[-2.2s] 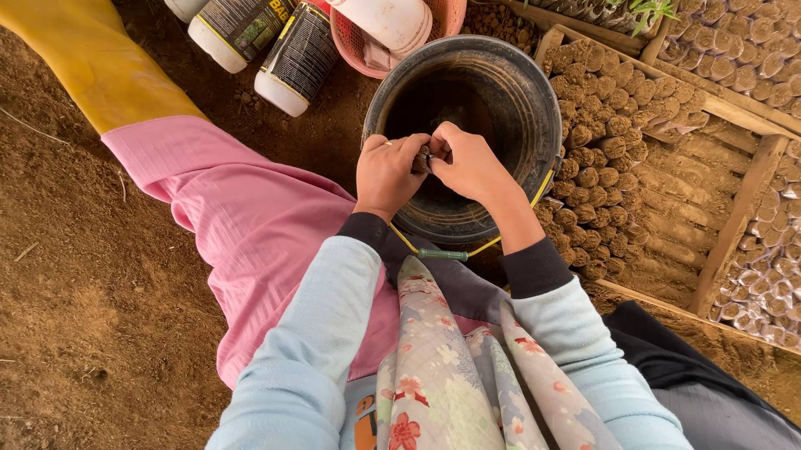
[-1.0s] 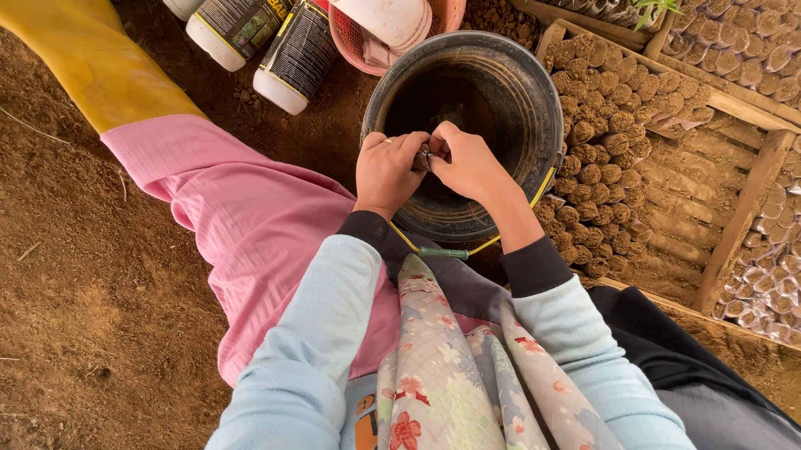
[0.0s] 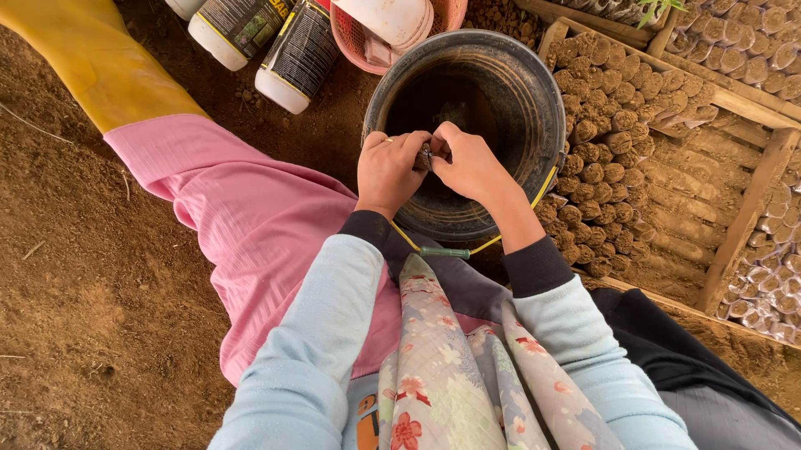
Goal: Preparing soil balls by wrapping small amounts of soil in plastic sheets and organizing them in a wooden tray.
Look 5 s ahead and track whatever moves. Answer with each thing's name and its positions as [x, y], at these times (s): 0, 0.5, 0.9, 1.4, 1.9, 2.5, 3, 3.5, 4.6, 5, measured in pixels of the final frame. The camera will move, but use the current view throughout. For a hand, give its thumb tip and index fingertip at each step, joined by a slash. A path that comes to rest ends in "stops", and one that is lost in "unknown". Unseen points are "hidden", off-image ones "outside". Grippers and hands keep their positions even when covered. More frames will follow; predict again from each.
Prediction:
right hand: [435, 160]/[434, 151] [435, 160]/[434, 151] [437, 156]/[438, 152] [434, 157]/[436, 155] [449, 148]/[454, 146] [435, 193]/[438, 188] [429, 186]/[432, 172] [441, 167]/[436, 149] [431, 164]/[416, 145] [437, 160]/[419, 146]

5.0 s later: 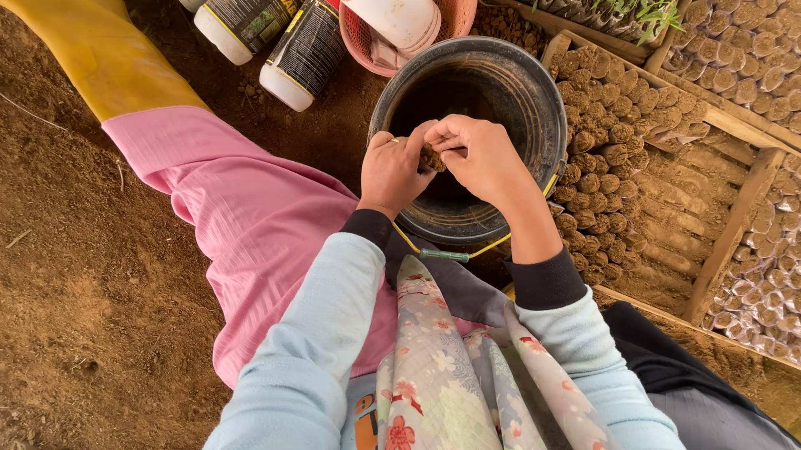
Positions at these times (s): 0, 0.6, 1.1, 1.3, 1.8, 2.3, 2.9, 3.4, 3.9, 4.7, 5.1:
right hand: [448, 154]/[430, 139] [441, 157]/[429, 145] [440, 158]/[428, 147] [440, 158]/[428, 147] [462, 142]/[450, 132] [429, 198]/[436, 189] [437, 193]/[443, 188] [459, 155]/[446, 146] [452, 154]/[433, 148] [456, 146]/[438, 136] [459, 190]/[435, 133]

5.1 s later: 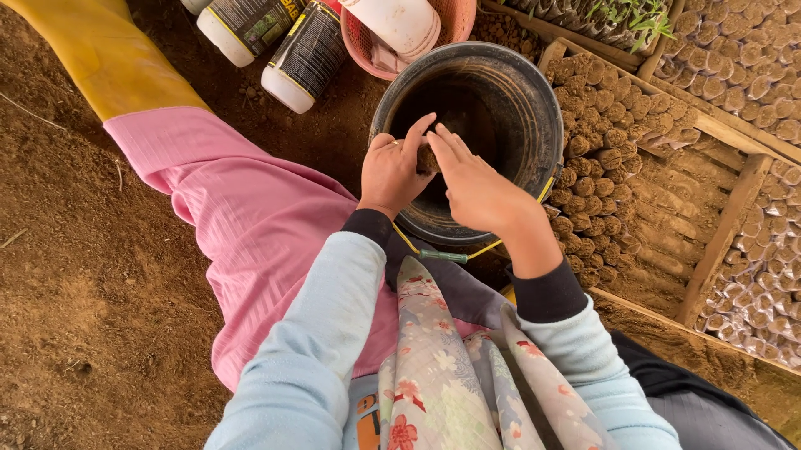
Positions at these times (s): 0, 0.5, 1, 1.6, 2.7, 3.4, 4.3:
small plastic sleeve of soil: [427, 159] [417, 157] [421, 153] [424, 153] [430, 157] [553, 175] [635, 254]
left hand: [429, 156]/[429, 116] [418, 155]/[416, 100] [425, 156]/[425, 100] [431, 158]/[426, 104] [431, 165]/[426, 107] [439, 152]/[443, 122] [409, 135]/[420, 129]
right hand: [457, 190]/[434, 133] [452, 204]/[422, 132] [443, 192]/[430, 122] [432, 153]/[462, 132] [427, 150]/[425, 142] [543, 184]/[542, 161] [636, 261]/[626, 249]

